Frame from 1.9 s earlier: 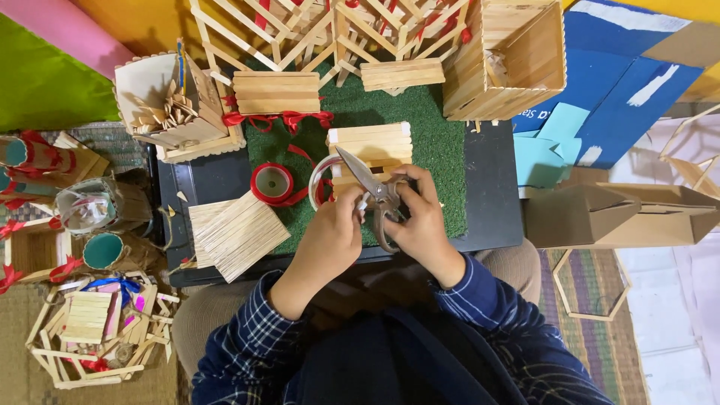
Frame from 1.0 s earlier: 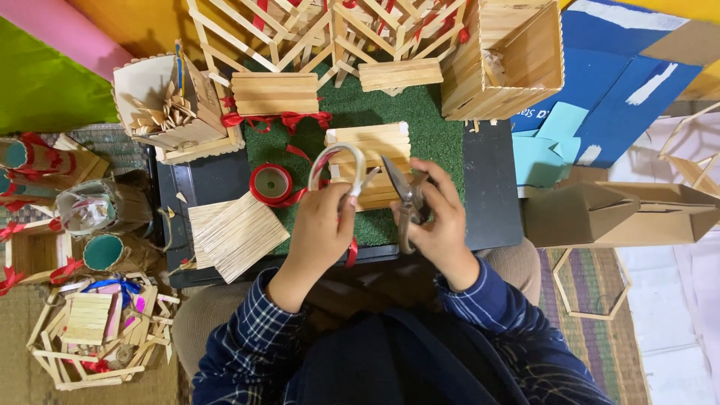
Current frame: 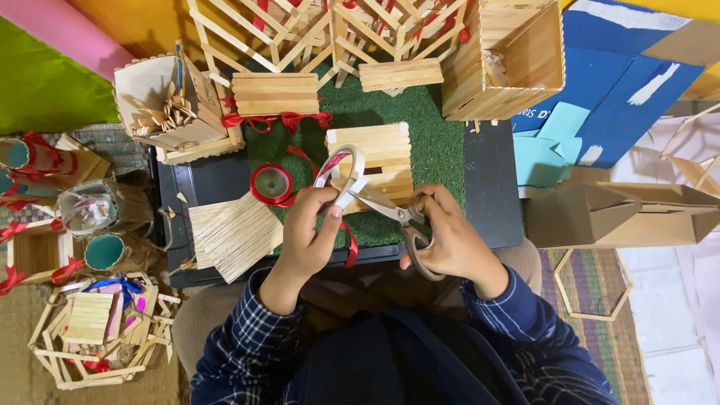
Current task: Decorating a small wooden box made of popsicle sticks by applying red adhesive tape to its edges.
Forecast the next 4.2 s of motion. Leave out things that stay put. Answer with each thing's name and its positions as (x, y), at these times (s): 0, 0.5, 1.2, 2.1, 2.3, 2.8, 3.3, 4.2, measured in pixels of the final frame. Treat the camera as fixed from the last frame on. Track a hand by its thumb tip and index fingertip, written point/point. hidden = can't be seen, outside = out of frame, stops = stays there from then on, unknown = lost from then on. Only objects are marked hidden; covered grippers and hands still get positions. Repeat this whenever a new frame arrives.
metal scissors: (404, 216) (402, 216) (416, 199) (444, 168) (437, 169) stops
white tape roll: (340, 177) (342, 177) (323, 172) (290, 166) (293, 167) (326, 178) (334, 178) (306, 164)
small white tape piece: (359, 183) (362, 184) (382, 154) (334, 182) (339, 183) (385, 202) (389, 201) (406, 164)
left hand: (335, 203)/(344, 200) (339, 207)/(345, 203) (322, 196)/(305, 171) (319, 189)/(332, 178) (320, 195)/(336, 181) (353, 210)/(386, 200) (366, 214)/(391, 198) (369, 198)/(342, 157)
right hand: (396, 274)/(418, 219) (397, 275)/(416, 222) (403, 237)/(433, 208) (442, 193)/(464, 181) (435, 192)/(459, 181) (391, 207)/(389, 201) (395, 205)/(392, 205) (406, 157)/(408, 155)

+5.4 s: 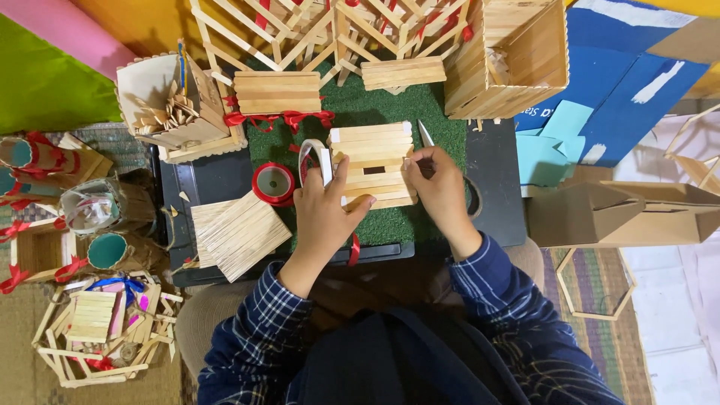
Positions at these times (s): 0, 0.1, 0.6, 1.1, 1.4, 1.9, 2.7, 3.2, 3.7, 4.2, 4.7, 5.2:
metal scissors: (439, 169) (439, 169) (439, 169) (439, 169) (441, 172) (444, 176) (421, 205) (417, 209) (416, 205) (408, 215) (408, 218) (414, 212)
white tape roll: (315, 166) (315, 167) (318, 166) (317, 169) (311, 168) (322, 167) (334, 172) (339, 175) (346, 179) (344, 180) (339, 180) (324, 170)
small white tape piece: hidden hidden hidden hidden hidden hidden hidden hidden hidden (362, 189) (367, 182) (371, 177)
left hand: (373, 200)/(346, 157) (374, 200)/(346, 157) (375, 200)/(348, 155) (378, 201)/(344, 145) (322, 188)/(311, 150) (334, 202)/(324, 179) (335, 206)/(324, 181) (339, 209)/(336, 188) (346, 214)/(338, 183) (348, 215)/(342, 184) (349, 213)/(345, 182) (334, 201)/(351, 201)
right hand: (407, 166)/(409, 161) (409, 165)/(411, 161) (418, 158)/(431, 147) (423, 154)/(428, 142) (444, 183)/(454, 173) (444, 195)/(459, 184) (407, 233)/(434, 206) (404, 249)/(426, 210) (401, 253)/(428, 203) (399, 262)/(428, 212) (400, 261)/(427, 217) (408, 240)/(434, 215)

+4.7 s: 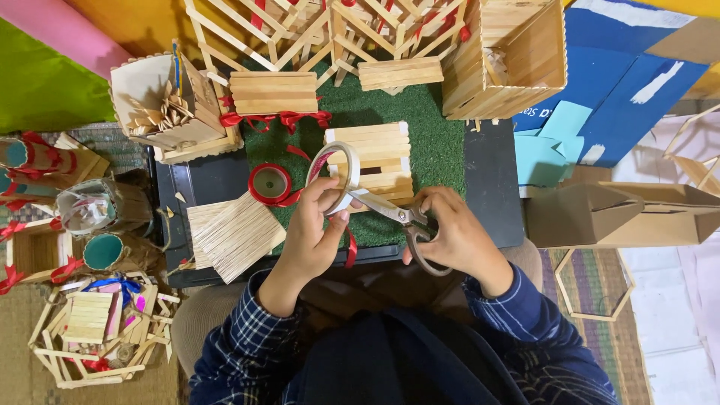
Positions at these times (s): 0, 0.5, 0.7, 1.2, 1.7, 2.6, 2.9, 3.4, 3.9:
metal scissors: (404, 216) (410, 211) (396, 226) (447, 163) (438, 165) stops
white tape roll: (333, 178) (318, 168) (313, 167) (282, 162) (296, 168) stops
small white tape piece: (362, 181) (367, 176) (342, 201) (316, 179) (358, 193) (417, 191) (411, 194) stops
left hand: (344, 212)/(339, 181) (329, 199)/(345, 199) (335, 204)/(340, 205) (310, 197)/(317, 180) (327, 202)/(357, 192) (366, 202)/(363, 191) (363, 199)/(362, 195) (363, 199)/(362, 193) (363, 198)/(364, 189)
right hand: (396, 259)/(422, 215) (404, 238)/(430, 214) (410, 244)/(422, 221) (439, 196)/(466, 183) (423, 191)/(424, 173) (423, 189)/(423, 186) (412, 191)/(414, 190) (410, 193)/(412, 192) (410, 197)/(412, 193)

